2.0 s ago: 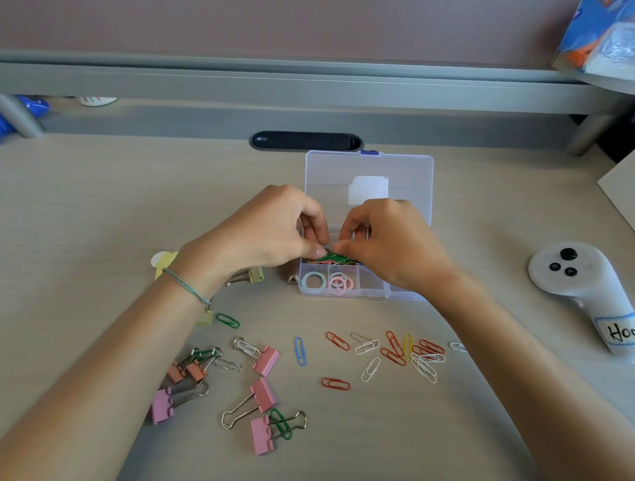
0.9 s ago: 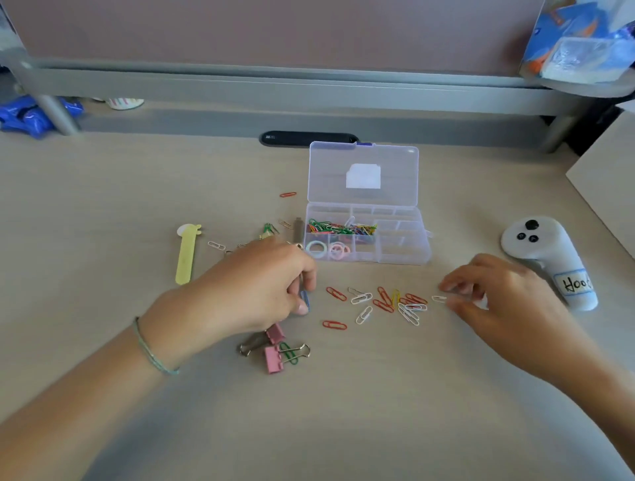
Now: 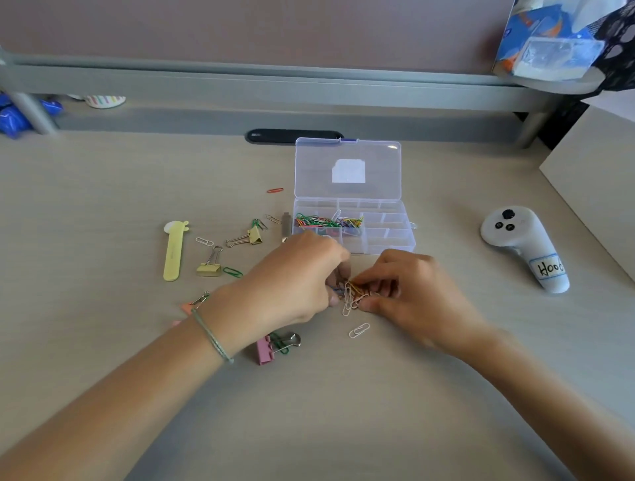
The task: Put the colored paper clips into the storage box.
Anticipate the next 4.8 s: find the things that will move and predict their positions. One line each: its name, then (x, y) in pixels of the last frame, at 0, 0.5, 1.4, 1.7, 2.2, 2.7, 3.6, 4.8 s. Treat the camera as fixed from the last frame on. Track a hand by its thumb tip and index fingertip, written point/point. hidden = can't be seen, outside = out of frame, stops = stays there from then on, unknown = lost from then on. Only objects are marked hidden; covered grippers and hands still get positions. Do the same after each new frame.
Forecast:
bunch of red, white and yellow paper clips: (351, 295) (342, 299) hidden hidden (320, 265) (315, 272) (355, 316) hidden
left hand: (336, 298)/(346, 278) (303, 266)/(318, 267) (278, 241)/(304, 234) (300, 239)/(302, 233) (332, 247)/(331, 237) (328, 234)/(332, 254) (372, 286)/(371, 310) (344, 270)/(343, 271)
right hand: (360, 306)/(352, 284) (320, 301)/(329, 271) (324, 269)/(349, 284) (272, 235)/(296, 258) (328, 226)/(321, 235) (391, 308)/(369, 292) (434, 287)/(430, 294) (369, 309)/(371, 311)

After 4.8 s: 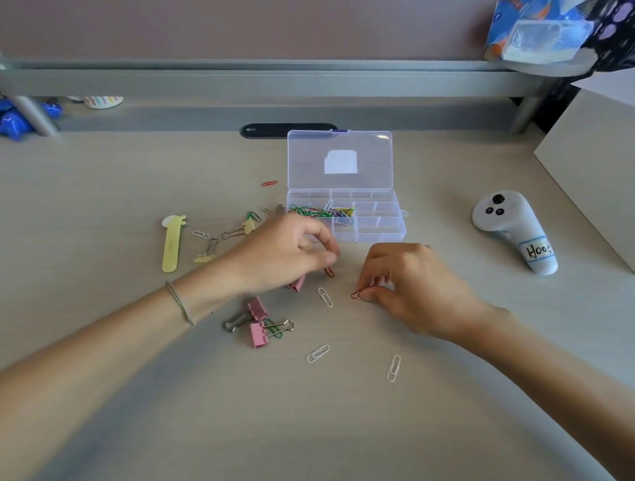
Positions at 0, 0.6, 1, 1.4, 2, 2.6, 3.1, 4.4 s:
left hand: (334, 257)/(333, 258) (334, 312)/(347, 301) (328, 307)/(330, 310) (316, 309)/(322, 304) (285, 281)/(306, 295) (290, 247)/(294, 259) (260, 285)/(259, 288) (290, 188)/(279, 199)
right hand: (359, 295)/(361, 296) (390, 367)/(374, 346) (386, 342)/(387, 348) (390, 341)/(398, 348) (366, 321)/(366, 325) (320, 332)/(322, 334) (324, 343)/(327, 344) (324, 182)/(315, 170)

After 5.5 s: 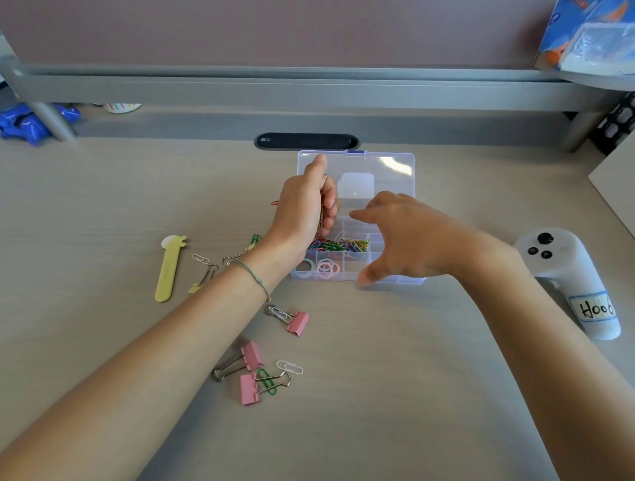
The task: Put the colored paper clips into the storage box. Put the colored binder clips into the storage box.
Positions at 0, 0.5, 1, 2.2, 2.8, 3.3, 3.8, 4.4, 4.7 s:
pink binder clip: (297, 322) (297, 322) (297, 322) (297, 322) (297, 322) (300, 328) (308, 329) (405, 232) (407, 243)
pink binder clip: (249, 356) (249, 356) (249, 356) (249, 356) (249, 356) (249, 356) (284, 316) (326, 267) (376, 224)
bunch of red, white and yellow paper clips: (322, 210) (320, 237) (323, 243) (318, 242) (308, 242) (314, 242) stops
left hand: (319, 160)/(328, 209) (328, 158)/(355, 212) (317, 225)/(325, 224) (315, 243)/(316, 239) (299, 240)/(308, 233) (253, 346)/(252, 329) (249, 344)/(248, 341) (320, 251)/(320, 265) (377, 211)/(369, 224)
right hand: (354, 279)/(350, 205) (351, 279)/(349, 223) (339, 228)/(331, 202) (319, 240)/(326, 238) (324, 237)/(321, 237) (295, 328)/(283, 309) (304, 332)/(292, 317) (404, 234)/(394, 227) (414, 243)/(402, 240)

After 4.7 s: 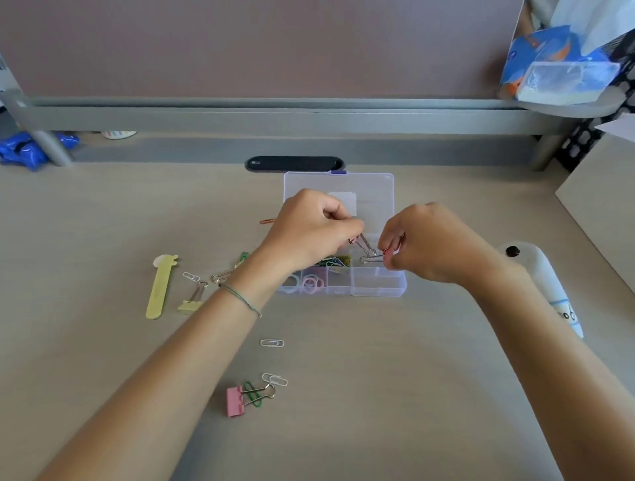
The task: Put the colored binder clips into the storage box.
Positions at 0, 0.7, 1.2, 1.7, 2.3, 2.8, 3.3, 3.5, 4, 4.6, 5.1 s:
pink binder clip: (357, 241) (369, 245) (360, 262) (357, 263) (356, 262) (356, 262) (356, 262) (356, 262) (356, 262) hidden hidden
pink binder clip: (236, 401) (236, 401) (236, 401) (236, 401) (238, 410) (213, 391) (302, 278) (379, 228) (387, 257) stops
pink binder clip: (156, 380) (156, 380) (156, 380) (156, 380) (156, 380) (154, 379) (241, 297) (301, 251) (350, 242) (365, 259) (356, 258)
left hand: (357, 228)/(350, 241) (345, 214)/(346, 227) (335, 219)/(339, 226) (333, 227)/(336, 233) (168, 314)/(176, 324) (160, 391)/(168, 366) (246, 308)/(252, 295) (306, 259)/(305, 252) (352, 246)/(351, 243) (367, 260)/(364, 254) (331, 265)/(331, 263)
right hand: (393, 258)/(382, 255) (385, 235)/(388, 245) (374, 246)/(379, 252) (353, 251)/(359, 250) (222, 419)/(224, 404) (196, 404)/(170, 377) (296, 269)/(293, 278) (377, 236)/(373, 227) (387, 258)/(383, 251) (387, 259)/(387, 246) (360, 242)/(354, 240)

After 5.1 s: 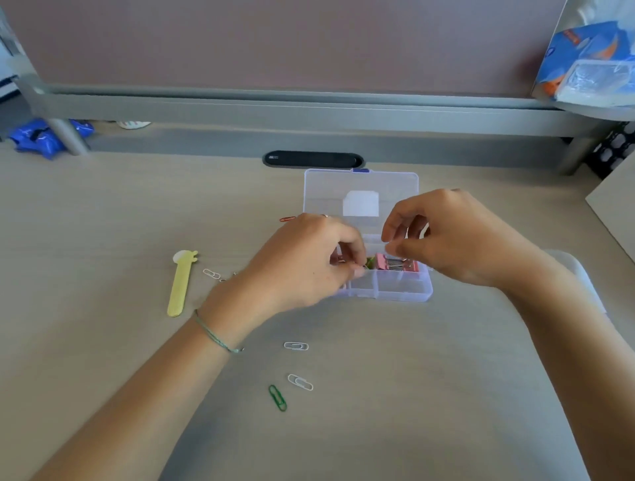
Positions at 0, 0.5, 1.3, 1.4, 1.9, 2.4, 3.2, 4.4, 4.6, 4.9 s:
yellow binder clip: (261, 270) (261, 270) (264, 278) (260, 281) (268, 290) (414, 267) (417, 285) stops
yellow binder clip: (210, 305) (210, 305) (205, 292) (204, 291) (201, 283) (295, 257) (389, 284) hidden hidden (381, 285)
left hand: (357, 268)/(358, 267) (220, 290)/(235, 280) (227, 304)/(206, 292) (226, 304)/(210, 293) (208, 289)/(212, 273) (303, 264)/(302, 255) (389, 284)/(390, 282) (202, 301)/(208, 291) (198, 299)/(207, 289) (181, 294)/(183, 291)
right hand: (390, 246)/(384, 244) (295, 231)/(280, 225) (261, 290)/(257, 276) (257, 292)/(255, 280) (266, 298)/(251, 288) (412, 273)/(397, 270) (425, 273)/(426, 269) (282, 272)/(259, 254) (257, 274)/(248, 256) (216, 301)/(199, 265)

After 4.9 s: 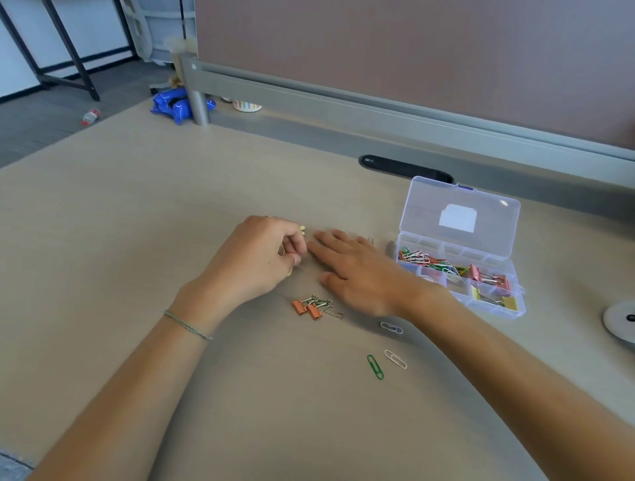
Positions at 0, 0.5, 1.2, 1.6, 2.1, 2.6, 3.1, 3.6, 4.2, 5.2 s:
orange binder clip: (299, 307) (293, 295) (286, 278) hidden hidden hidden hidden hidden hidden hidden
orange binder clip: (315, 311) (315, 311) (315, 311) (315, 311) (308, 310) hidden hidden hidden hidden (288, 285)
bunch of green and white paper clips: hidden (325, 305) (338, 311) (341, 313) (344, 313) (355, 323) (356, 318) (377, 345) (389, 354) (392, 349)
red paper clip: (360, 262) (360, 262) (360, 262) (360, 262) (353, 306) (359, 325) (359, 325) (359, 325) (380, 340) hidden
left hand: (296, 258)/(302, 256) (325, 320)/(311, 294) (292, 287)/(298, 275) (313, 278)/(319, 270) (327, 291)/(338, 281) (345, 305)/(357, 295) (351, 335)/(346, 313) (353, 363)/(346, 316) (364, 302)/(382, 303) (367, 257)/(384, 278)
right hand: (322, 272)/(309, 238) (340, 316)/(321, 275) (350, 333)/(335, 292) (347, 328)/(340, 296) (361, 325)/(362, 296) (365, 333)/(368, 300) (381, 342)/(373, 304) (443, 422)/(439, 346) (372, 373)/(385, 311) (394, 277)/(429, 312)

